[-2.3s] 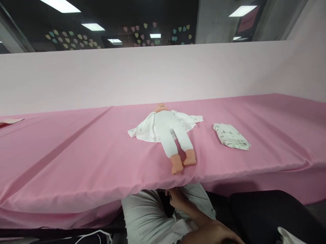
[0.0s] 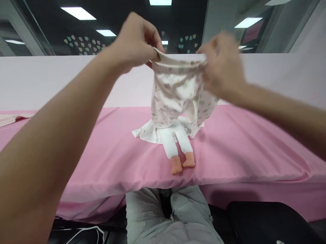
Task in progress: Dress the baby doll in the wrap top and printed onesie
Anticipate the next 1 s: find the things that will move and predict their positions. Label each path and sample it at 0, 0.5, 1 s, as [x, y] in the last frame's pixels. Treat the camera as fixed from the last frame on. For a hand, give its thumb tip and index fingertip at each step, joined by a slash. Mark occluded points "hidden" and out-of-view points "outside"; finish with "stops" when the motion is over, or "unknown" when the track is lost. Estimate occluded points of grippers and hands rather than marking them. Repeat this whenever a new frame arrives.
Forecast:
white printed baby garment: [181, 91] [175, 117] [193, 113]
left hand: [160, 42]/[160, 54] [173, 96]/[172, 92] [184, 101]/[183, 87]
right hand: [202, 64]/[197, 56] [177, 93]/[178, 93] [185, 80]/[186, 81]

